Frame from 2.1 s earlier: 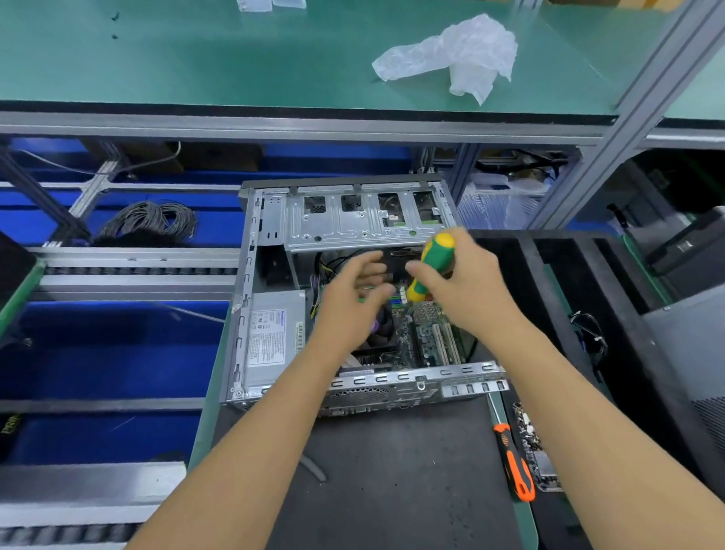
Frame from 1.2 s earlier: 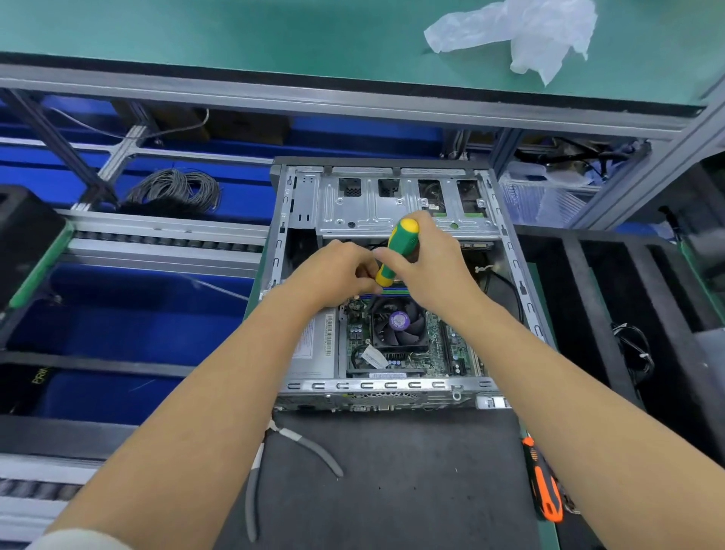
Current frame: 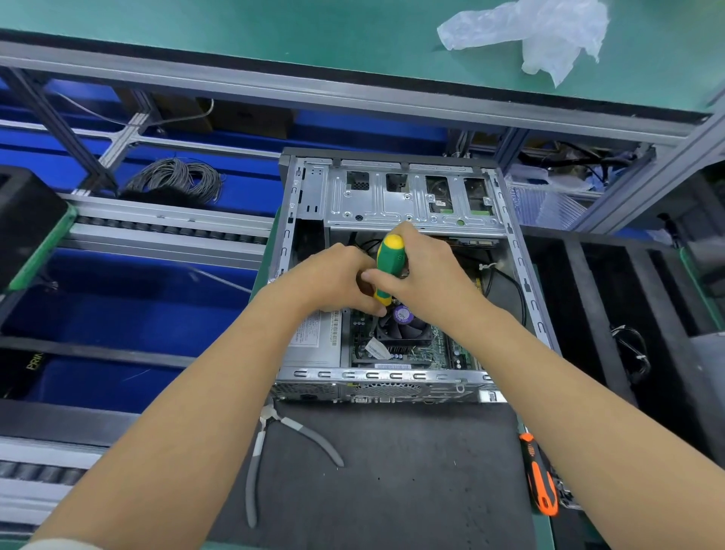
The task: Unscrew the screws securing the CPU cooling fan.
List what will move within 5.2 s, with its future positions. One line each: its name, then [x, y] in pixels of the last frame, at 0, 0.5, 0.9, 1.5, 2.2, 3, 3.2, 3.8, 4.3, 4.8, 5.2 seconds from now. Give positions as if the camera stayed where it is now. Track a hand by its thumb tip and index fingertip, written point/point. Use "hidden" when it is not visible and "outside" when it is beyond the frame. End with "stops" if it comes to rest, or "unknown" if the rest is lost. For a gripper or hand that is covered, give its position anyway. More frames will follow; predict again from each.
green and yellow screwdriver: [387, 270] [371, 300] [379, 303] [377, 304] [371, 295] [370, 288] [370, 287] [374, 294] [363, 287] [366, 302] [384, 307]
left hand: [384, 315]/[372, 297] [373, 318]/[361, 295] [317, 275]/[349, 261] [324, 277]/[349, 271] [324, 280]/[339, 284] [328, 278]/[349, 285] [328, 280]/[348, 281] [332, 280]/[347, 280] [331, 280]/[348, 284] [328, 281]/[346, 289] [328, 276]/[349, 276]
right hand: [362, 273]/[390, 252] [340, 280]/[379, 269] [348, 296]/[402, 280] [338, 293]/[405, 291] [344, 265]/[372, 284] [357, 303]/[379, 282] [354, 322]/[386, 286] [336, 297]/[390, 290] [356, 320]/[358, 277] [368, 309]/[353, 286] [371, 292]/[408, 276]

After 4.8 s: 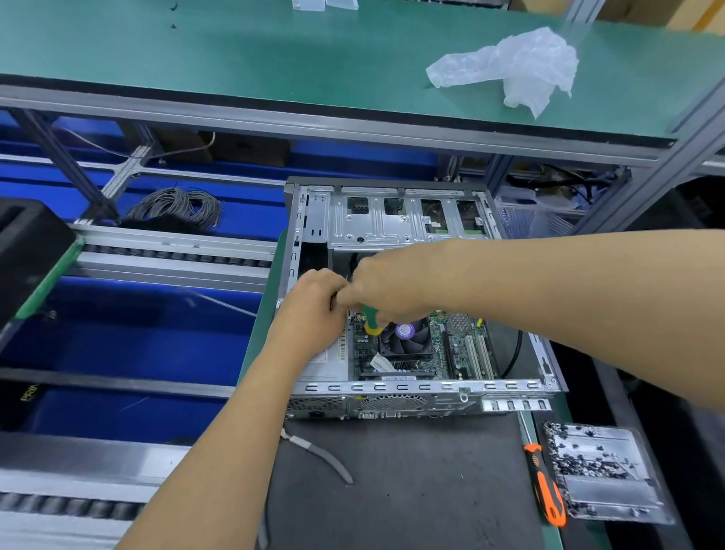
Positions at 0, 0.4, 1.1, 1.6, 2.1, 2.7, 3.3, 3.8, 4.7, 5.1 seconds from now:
green and yellow screwdriver: [370, 318] [388, 322] [376, 325] [373, 334] [376, 325] [375, 329] [377, 329] [380, 324] [379, 315] [379, 313]
right hand: [373, 324]/[358, 303] [375, 308]/[409, 292] [370, 316]/[367, 291] [359, 323]/[353, 301] [372, 309]/[362, 295] [362, 307]/[379, 302] [357, 319]/[363, 294] [371, 310]/[384, 288] [349, 322]/[396, 303] [380, 330]/[382, 298]

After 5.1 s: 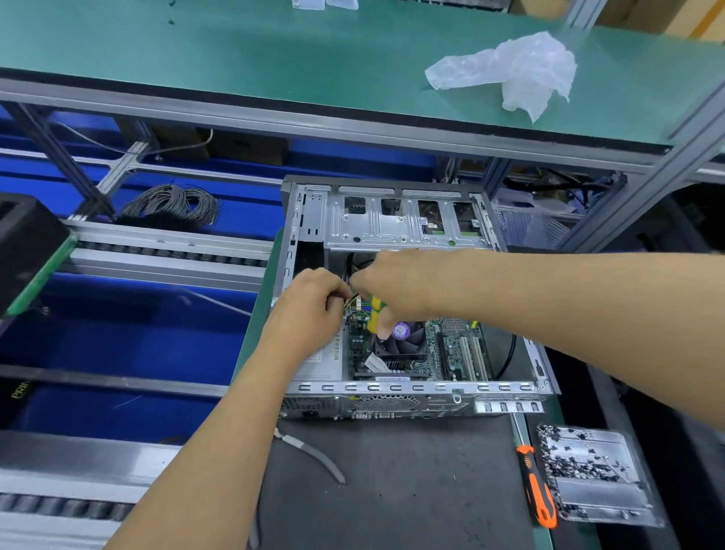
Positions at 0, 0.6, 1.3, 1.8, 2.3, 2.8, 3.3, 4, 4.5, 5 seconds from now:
green and yellow screwdriver: [375, 314] [375, 320] [379, 304] [379, 293] [375, 295] [381, 292] [380, 291] [372, 290] [375, 295] [388, 307]
left hand: [332, 296]/[350, 302] [347, 315]/[354, 315] [394, 324]/[370, 314] [387, 316]/[373, 315] [386, 320]/[376, 302] [384, 320]/[381, 306] [384, 316]/[376, 303] [382, 317]/[377, 296] [396, 321]/[365, 303] [334, 303]/[347, 278]
right hand: [375, 331]/[378, 299] [378, 308]/[359, 296] [374, 301]/[384, 281] [355, 310]/[379, 274] [376, 298]/[358, 273] [376, 293]/[369, 268] [367, 296]/[372, 271] [373, 290]/[363, 263] [361, 300]/[364, 277] [360, 278]/[411, 283]

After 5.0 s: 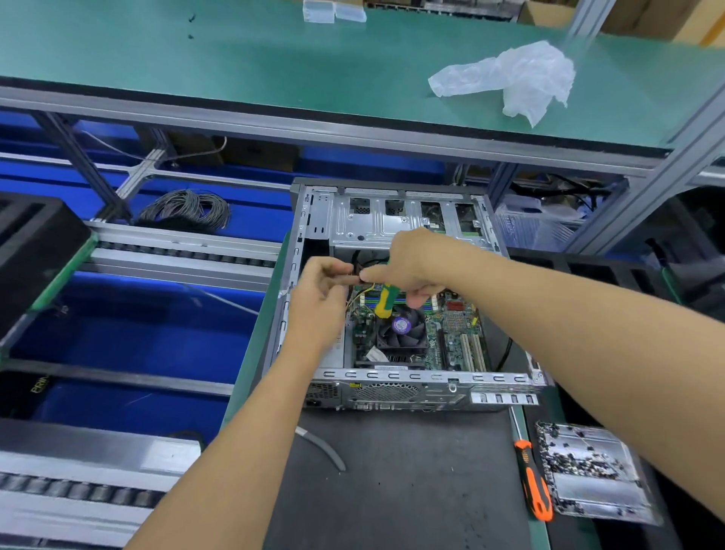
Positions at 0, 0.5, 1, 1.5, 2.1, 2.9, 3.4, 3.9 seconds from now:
green and yellow screwdriver: [387, 301] [375, 305] [382, 291] [382, 283] [381, 284] [368, 282] [376, 287] [371, 289]
left hand: [337, 297]/[350, 273] [333, 291]/[345, 277] [378, 311]/[382, 267] [384, 302]/[380, 289] [388, 305]/[379, 300] [376, 310]/[379, 293] [381, 311]/[370, 300] [387, 313]/[363, 297]
right hand: [362, 273]/[410, 278] [348, 293]/[393, 297] [359, 307]/[377, 273] [437, 265]/[434, 288] [412, 287]/[422, 273] [348, 290]/[352, 261] [372, 286]/[361, 266] [367, 288]/[359, 268]

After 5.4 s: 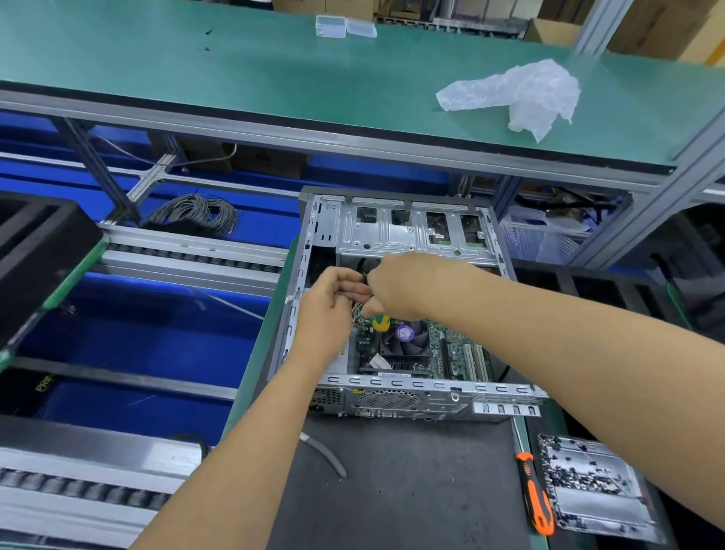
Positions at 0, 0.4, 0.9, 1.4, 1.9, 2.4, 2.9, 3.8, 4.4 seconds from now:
green and yellow screwdriver: [381, 320] [379, 316] [377, 308] [375, 311] [377, 323] [379, 325] [378, 326] [377, 316] [389, 295]
right hand: [363, 307]/[384, 289] [362, 323]/[393, 295] [353, 326]/[386, 300] [369, 326]/[378, 294] [359, 315]/[363, 287] [368, 313]/[372, 298] [367, 314]/[369, 297] [355, 326]/[374, 289] [388, 301]/[380, 280]

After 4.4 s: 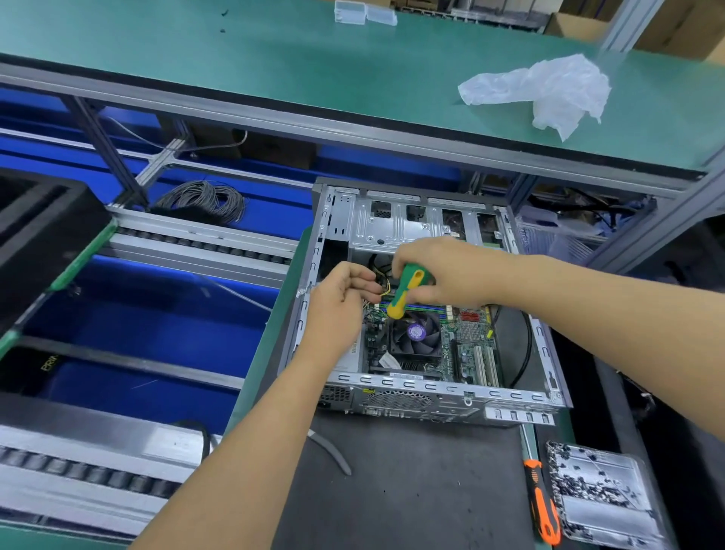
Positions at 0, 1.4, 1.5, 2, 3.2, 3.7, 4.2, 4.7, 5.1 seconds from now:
green and yellow screwdriver: [404, 294] [397, 285] [398, 291] [391, 288] [385, 287] [391, 286] [396, 285] [406, 281] [379, 281]
left hand: [347, 299]/[371, 281] [346, 299]/[370, 280] [347, 298]/[369, 279] [341, 293]/[358, 271] stops
right hand: [404, 300]/[396, 277] [375, 290]/[411, 265] [373, 282]/[417, 268] [369, 295]/[413, 272] [369, 287]/[395, 265] [372, 294]/[388, 271] [390, 264]/[416, 269] [409, 255]/[421, 264] [363, 282]/[381, 261]

